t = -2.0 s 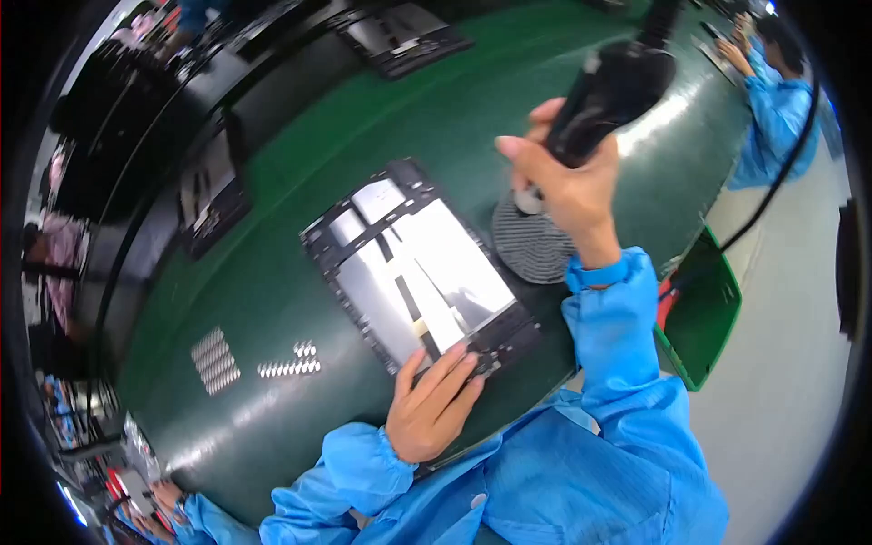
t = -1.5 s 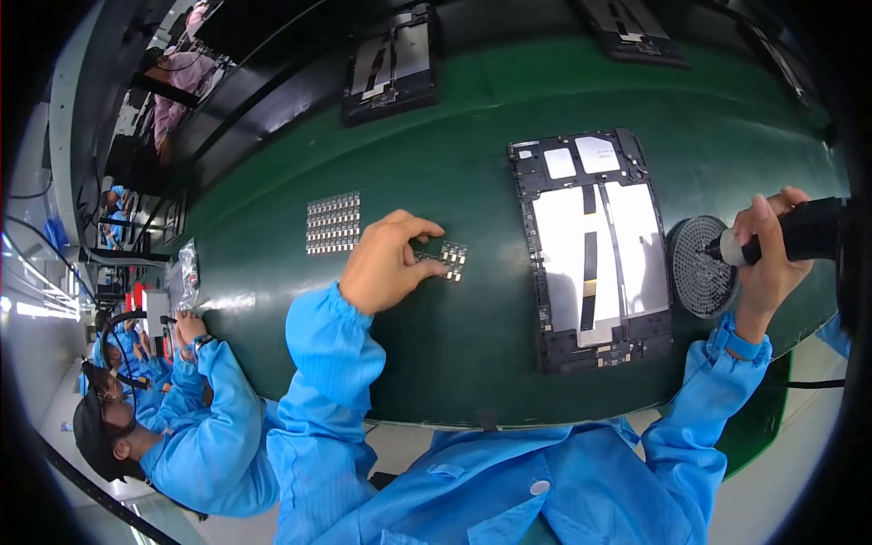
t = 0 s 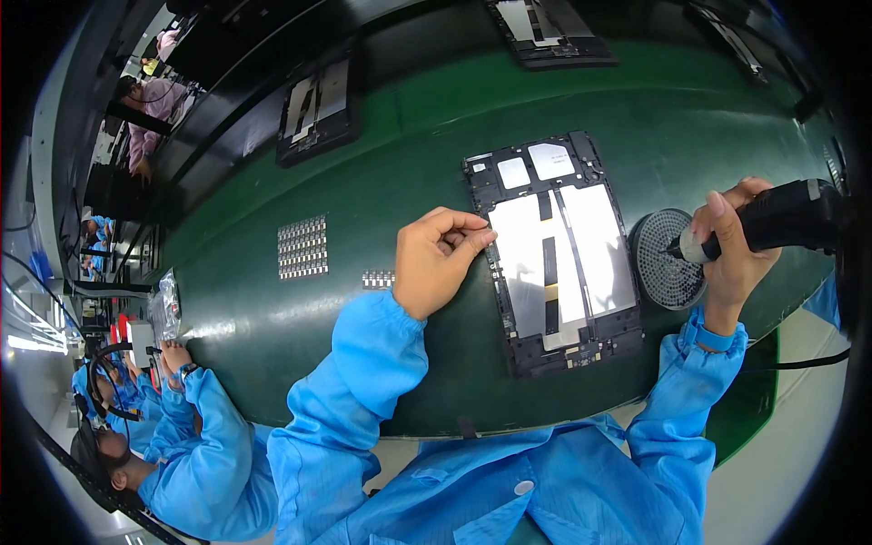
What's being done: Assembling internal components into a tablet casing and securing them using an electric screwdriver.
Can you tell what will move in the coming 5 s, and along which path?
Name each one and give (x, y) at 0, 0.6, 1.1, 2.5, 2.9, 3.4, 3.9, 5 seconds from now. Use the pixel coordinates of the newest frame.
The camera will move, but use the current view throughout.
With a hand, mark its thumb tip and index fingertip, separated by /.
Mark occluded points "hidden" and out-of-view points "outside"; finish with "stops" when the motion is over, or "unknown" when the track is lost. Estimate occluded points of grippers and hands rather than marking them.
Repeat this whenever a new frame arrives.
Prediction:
black electric screwdriver: (770, 221) (691, 189) (641, 172) (779, 208) (776, 208) (689, 179) (627, 151) (763, 217)
open tablet casing: (552, 253) (584, 280) (592, 286) (563, 272) (555, 273) (600, 281) (611, 281) (605, 262)
left hand: (485, 237)/(481, 227) (538, 258)/(520, 170) (542, 254)/(523, 167) (523, 258)/(505, 171) (522, 257)/(504, 170) (531, 240)/(519, 170) (534, 241)/(521, 173) (576, 393)/(595, 362)
right hand: (715, 197)/(741, 174) (546, 223)/(593, 150) (510, 223)/(539, 170) (707, 191)/(730, 179) (703, 190)/(726, 180) (553, 207)/(593, 143) (507, 197)/(533, 151) (683, 183)/(727, 144)

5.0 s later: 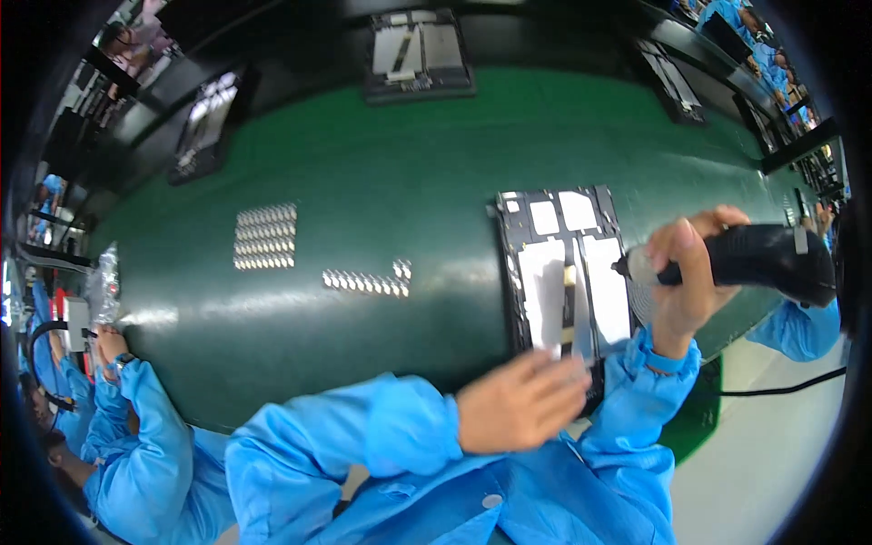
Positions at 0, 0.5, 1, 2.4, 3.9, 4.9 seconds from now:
black electric screwdriver: (743, 259) (681, 250) (604, 246) (750, 237) (739, 269) (739, 271)
open tablet casing: (565, 286) (497, 98) (419, 58) stops
open tablet casing: (416, 54) (416, 54) (396, 41) (548, 269) stops
left hand: (553, 405)/(573, 376) (527, 161)/(535, 127) (358, 108)/(378, 73) (508, 392)/(532, 360) (397, 282)/(388, 253) (489, 256)/(485, 250)
right hand: (682, 225)/(721, 199) (597, 257)/(632, 221) (591, 256)/(616, 223) (696, 223)/(710, 216) (701, 247)/(723, 228) (697, 249)/(723, 230)

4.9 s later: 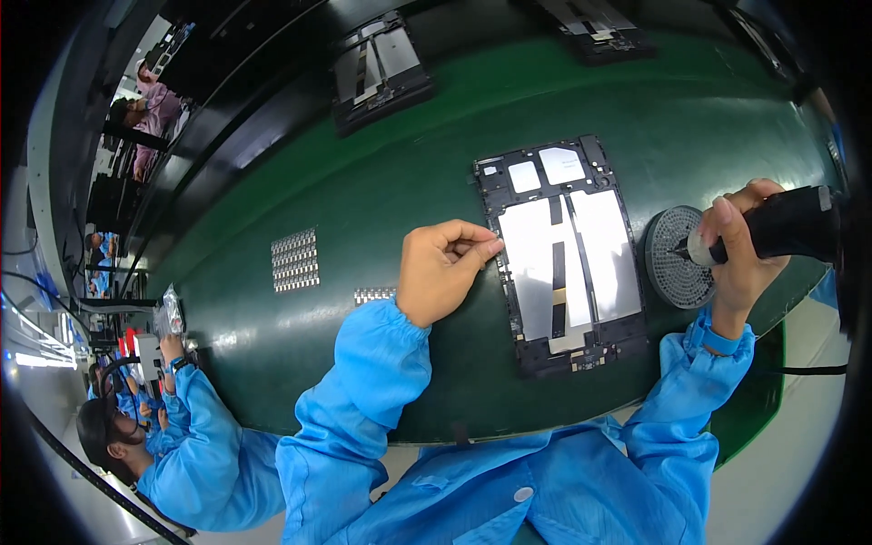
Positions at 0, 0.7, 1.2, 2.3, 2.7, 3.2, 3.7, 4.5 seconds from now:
black electric screwdriver: (777, 226) (781, 229) (744, 234) (594, 174) (597, 202) (793, 213) (783, 189) (628, 126)
open tablet casing: (559, 256) (562, 253) (575, 258) (578, 273) (577, 275) (583, 268) (588, 263) (582, 274)
left hand: (496, 246)/(493, 241) (497, 240)/(481, 200) (518, 239)/(512, 157) (534, 241)/(531, 162) (536, 239)/(533, 160) (521, 254)/(520, 171) (518, 251)/(516, 164) (531, 232)/(531, 166)
right hand: (722, 204)/(750, 174) (723, 205)/(755, 175) (627, 227)/(682, 161) (494, 210)/(524, 155) (493, 228)/(512, 177) (705, 199)/(740, 153) (704, 177)/(729, 163) (505, 184)/(535, 118)

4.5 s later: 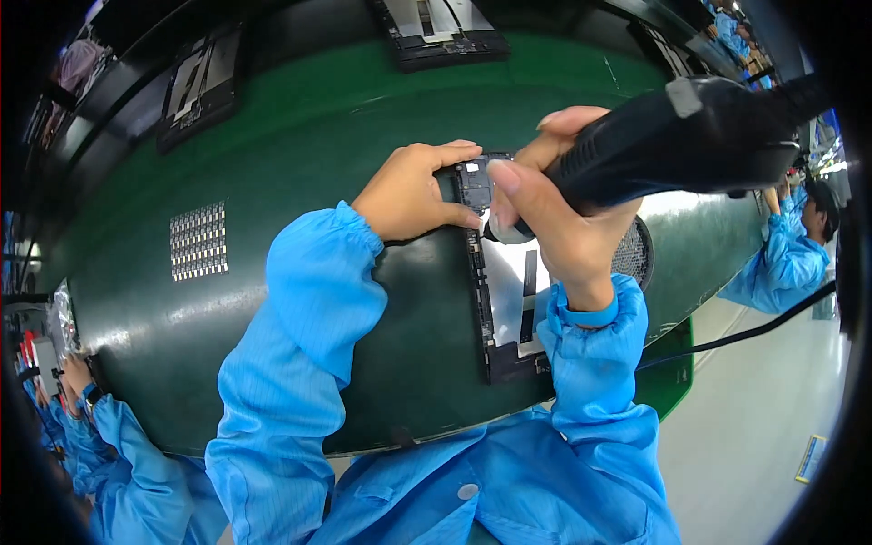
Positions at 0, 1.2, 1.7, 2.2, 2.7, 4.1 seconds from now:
black electric screwdriver: (640, 147) (619, 153) (700, 209) (709, 226) (599, 202) (680, 186)
open tablet casing: (520, 270) (520, 270) (533, 273) (540, 222) (526, 41) (601, 52)
open tablet casing: (439, 30) (439, 30) (439, 30) (439, 30) (439, 30) (474, 226)
left hand: (472, 225)/(475, 159) (476, 221)/(484, 154) (477, 247)/(492, 220) (481, 318)/(505, 288) (500, 91)/(500, 71) (421, 342)/(465, 300)
right hand: (501, 173)/(550, 115) (472, 180)/(503, 138) (620, 187)/(651, 152) (712, 259)/(643, 179) (619, 254)/(558, 207) (645, 213)/(638, 174)

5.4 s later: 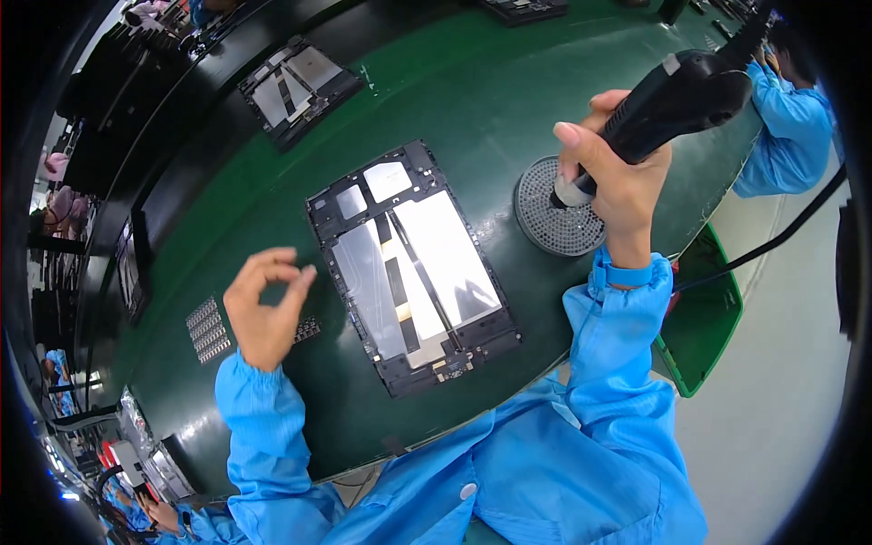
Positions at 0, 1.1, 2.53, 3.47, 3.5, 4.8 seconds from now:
black electric screwdriver: (657, 116) (595, 79) (300, 171) (397, 148) (444, 133) (605, 131)
left hand: (305, 274)/(295, 277) (302, 256)/(297, 251) (357, 272)/(352, 275) (350, 283)/(345, 282) (350, 282)/(344, 283) (354, 273)/(357, 274)
right hand: (560, 128)/(585, 107) (503, 120)/(529, 98) (273, 259)/(255, 213) (297, 257)/(277, 198) (321, 238)/(312, 173) (483, 146)/(523, 91)

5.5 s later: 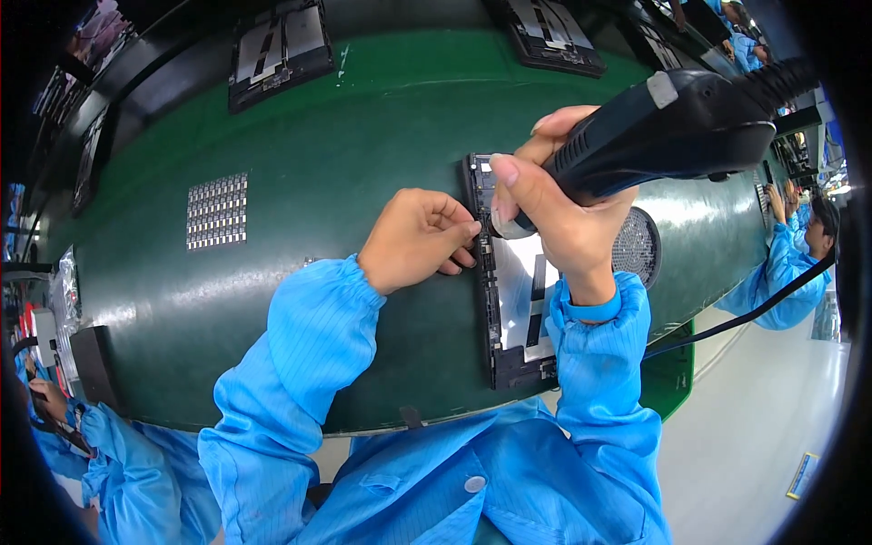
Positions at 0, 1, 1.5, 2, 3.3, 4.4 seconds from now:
black electric screwdriver: (640, 136) (635, 146) (639, 148) (682, 170) (675, 193) (627, 167)
open tablet casing: (529, 272) (529, 272) (529, 272) (539, 275) outside outside
open tablet casing: (552, 34) (552, 34) (552, 34) (552, 34) (354, 8) (647, 110)
left hand: (478, 228)/(472, 235) (393, 245)/(392, 239) (508, 462)/(525, 447) (539, 433)/(547, 417) (325, 89)/(339, 68) (462, 154)/(506, 106)
right hand: (498, 165)/(528, 129) (476, 187)/(517, 140) (475, 190)/(513, 146) (559, 161)/(601, 96) (644, 196)/(648, 142) (616, 195)/(624, 183)

